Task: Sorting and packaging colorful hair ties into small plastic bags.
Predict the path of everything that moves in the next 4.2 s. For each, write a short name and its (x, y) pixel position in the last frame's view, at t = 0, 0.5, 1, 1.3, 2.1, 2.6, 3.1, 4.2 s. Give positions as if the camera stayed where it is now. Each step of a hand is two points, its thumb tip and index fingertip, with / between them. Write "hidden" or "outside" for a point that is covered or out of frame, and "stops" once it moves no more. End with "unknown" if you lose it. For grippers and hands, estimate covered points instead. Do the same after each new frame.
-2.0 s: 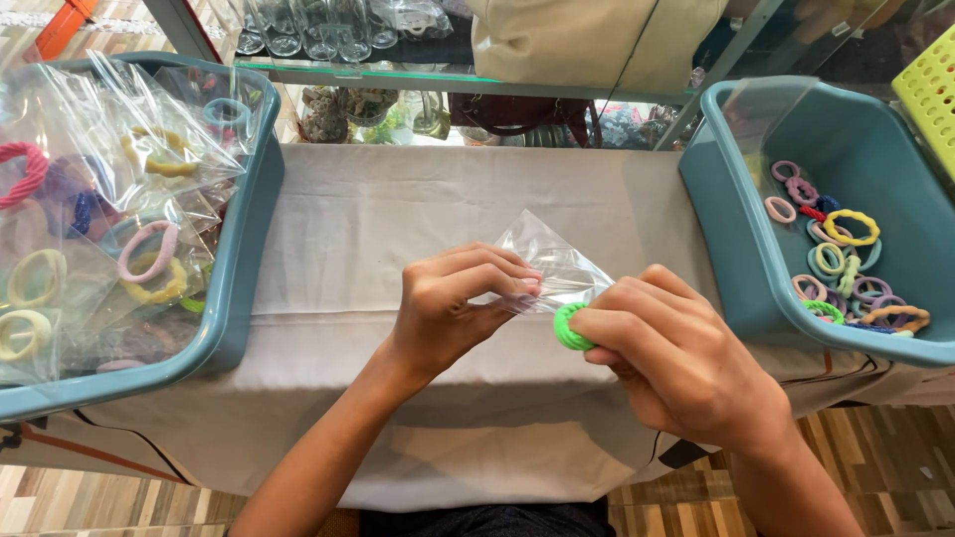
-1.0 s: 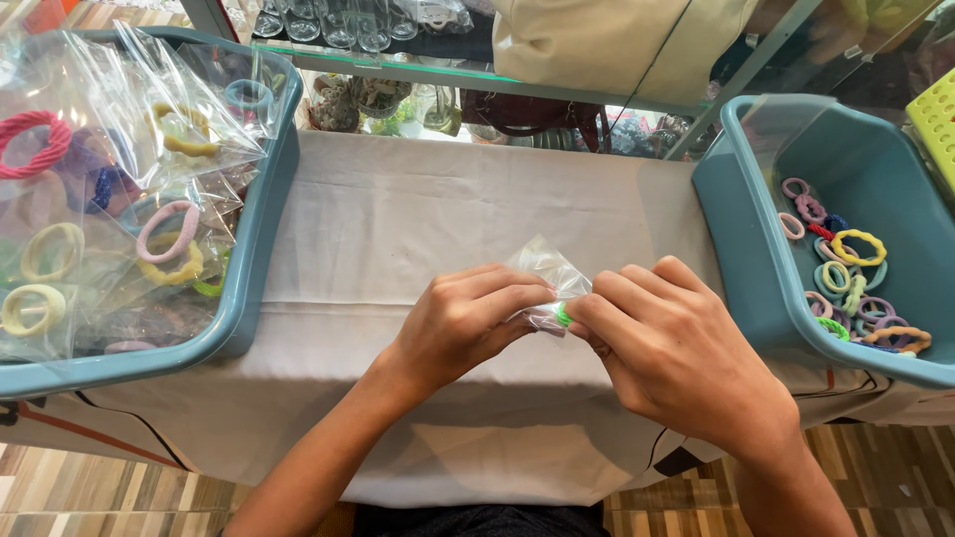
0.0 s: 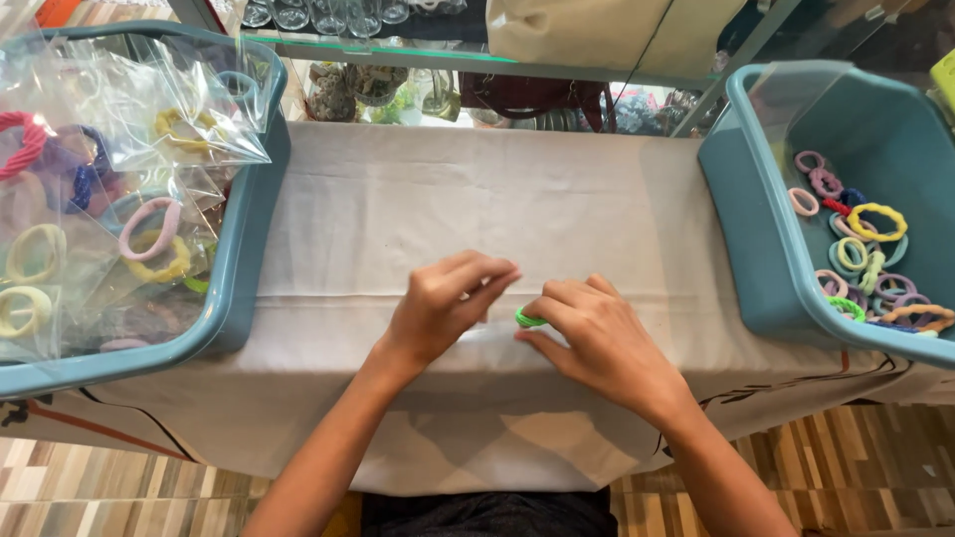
bright green ribbed hair tie: (530, 318) (592, 277) (653, 357) (659, 390) (567, 352) (544, 304) hidden (98, 153)
small clear plastic bag: (489, 325) (515, 314) (538, 316) (542, 325) (538, 324) (523, 292) (529, 273) (100, 145)
left hand: (508, 284)/(507, 272) (514, 324)/(514, 307) (508, 342)/(496, 329) (504, 337)/(497, 328) (516, 348)/(513, 335) (541, 315)/(531, 275) (530, 286)/(526, 262) (383, 420)/(378, 407)
right hand: (521, 342)/(530, 315) (582, 299)/(591, 280) (663, 352)/(677, 318) (671, 390)/(678, 351) (576, 356)/(582, 332) (536, 326)/(549, 297) (531, 306)/(544, 281) (153, 35)/(173, 58)

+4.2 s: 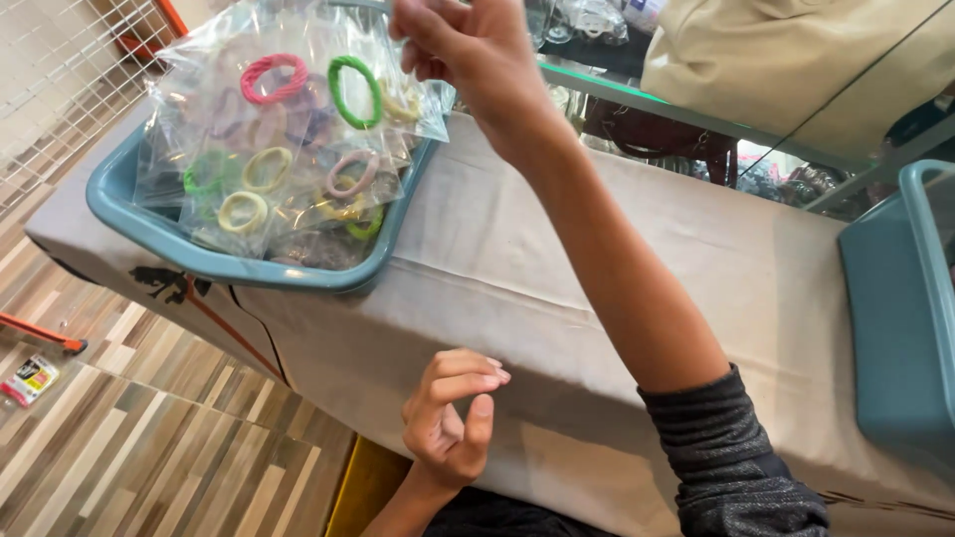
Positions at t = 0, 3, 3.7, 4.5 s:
bright green ribbed hair tie: (355, 92) (285, 94) hidden hidden
small clear plastic bag: (358, 87) (293, 96) hidden hidden
left hand: (489, 391)/(489, 378) (637, 329)/(643, 317) outside (950, 268)/outside
right hand: (407, 4)/(408, 26) (693, 77)/(712, 62) outside outside

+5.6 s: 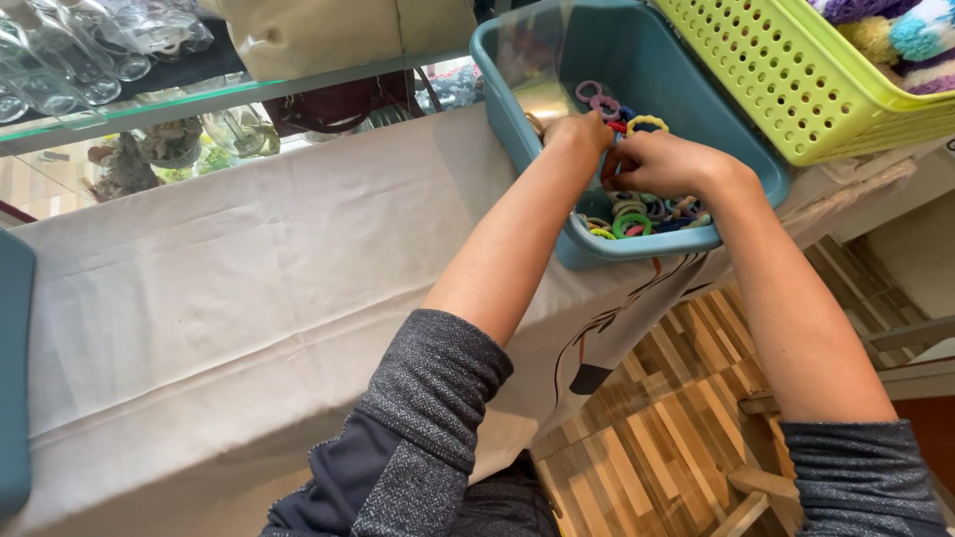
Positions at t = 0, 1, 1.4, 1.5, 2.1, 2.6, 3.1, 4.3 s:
small clear plastic bag: hidden hidden hidden hidden (676, 61) (678, 45) outside (133, 192)
left hand: (579, 170)/(602, 145) (599, 170)/(604, 150) (623, 118)/(621, 79) (616, 103)/(625, 68) (644, 41)/(653, 39) (656, 29)/(649, 21) outside (143, 265)/(139, 216)
right hand: (618, 187)/(611, 185) (626, 188)/(618, 184) (640, 173)/(627, 173) (644, 168)/(633, 168) (692, 107)/(663, 109) (607, 125)/(618, 128) (642, 99)/(632, 118) (218, 252)/(210, 249)

